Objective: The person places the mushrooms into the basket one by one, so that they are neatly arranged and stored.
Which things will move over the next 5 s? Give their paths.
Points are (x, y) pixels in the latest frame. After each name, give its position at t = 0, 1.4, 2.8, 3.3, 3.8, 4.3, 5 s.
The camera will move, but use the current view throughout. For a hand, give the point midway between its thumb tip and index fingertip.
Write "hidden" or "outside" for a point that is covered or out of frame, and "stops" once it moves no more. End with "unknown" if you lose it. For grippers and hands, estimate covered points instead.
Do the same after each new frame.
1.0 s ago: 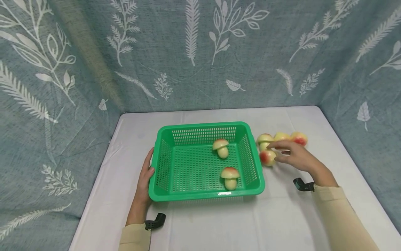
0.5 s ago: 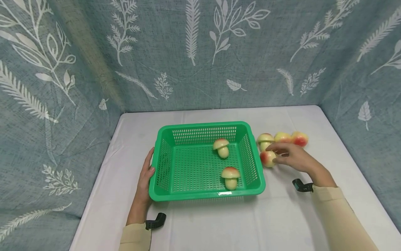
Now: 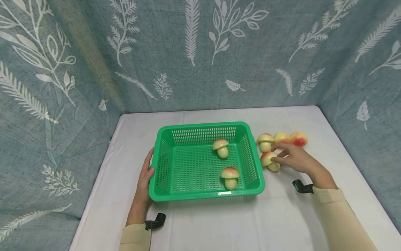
yellow toy mushroom with reddish cap: (270, 161) (270, 163) (268, 136) (256, 130) (246, 123) (235, 119) (216, 125)
right hand: (261, 155) (257, 156) (262, 128) (250, 121) (241, 114) (231, 111) (210, 118)

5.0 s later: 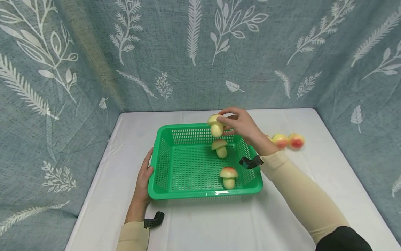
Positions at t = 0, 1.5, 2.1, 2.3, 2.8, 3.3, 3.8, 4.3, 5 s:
yellow toy mushroom with reddish cap: (216, 125) (194, 143) (199, 146) (199, 148) (199, 150) stops
right hand: (210, 117) (185, 135) (190, 139) (189, 141) (190, 143) (192, 142) (191, 144) stops

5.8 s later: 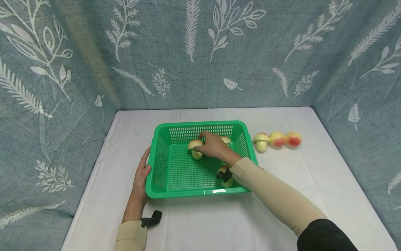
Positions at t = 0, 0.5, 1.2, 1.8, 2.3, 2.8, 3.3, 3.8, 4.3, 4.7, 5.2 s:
right hand: (189, 142) (188, 141) (187, 141) (188, 130) (207, 118) (228, 113) (242, 113) (250, 119) (251, 124) (250, 126) (262, 124)

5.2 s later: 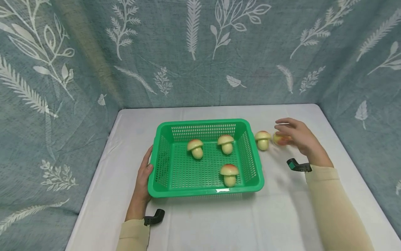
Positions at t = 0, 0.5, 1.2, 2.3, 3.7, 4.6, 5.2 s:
yellow toy mushroom with reddish cap: (301, 137) (301, 137) (301, 137) (300, 136) (281, 118) (241, 125) (227, 140)
right hand: (267, 123) (294, 123) (291, 129) (288, 133) (268, 116) (229, 123) (213, 135)

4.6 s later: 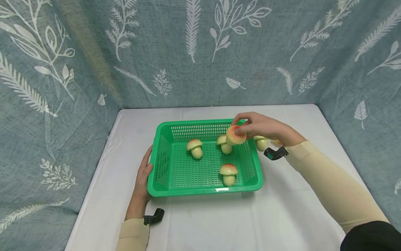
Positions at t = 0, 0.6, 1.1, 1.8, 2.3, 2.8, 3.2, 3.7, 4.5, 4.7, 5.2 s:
yellow toy mushroom with reddish cap: (236, 136) (221, 149) (212, 159) (207, 168) (205, 170) (208, 173) stops
right hand: (225, 130) (208, 141) (201, 152) (197, 161) (197, 162) (199, 161) (199, 162) (199, 162) (201, 159) (201, 159) (199, 154)

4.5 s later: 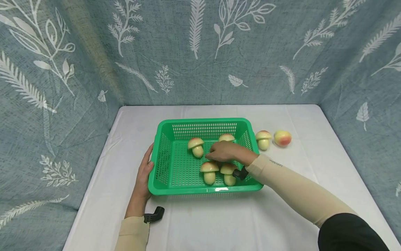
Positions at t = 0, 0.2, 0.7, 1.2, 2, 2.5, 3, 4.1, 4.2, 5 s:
right hand: (203, 158) (203, 157) (201, 153) (203, 141) (232, 126) (253, 116) (275, 118) (294, 137) (292, 137) (277, 136)

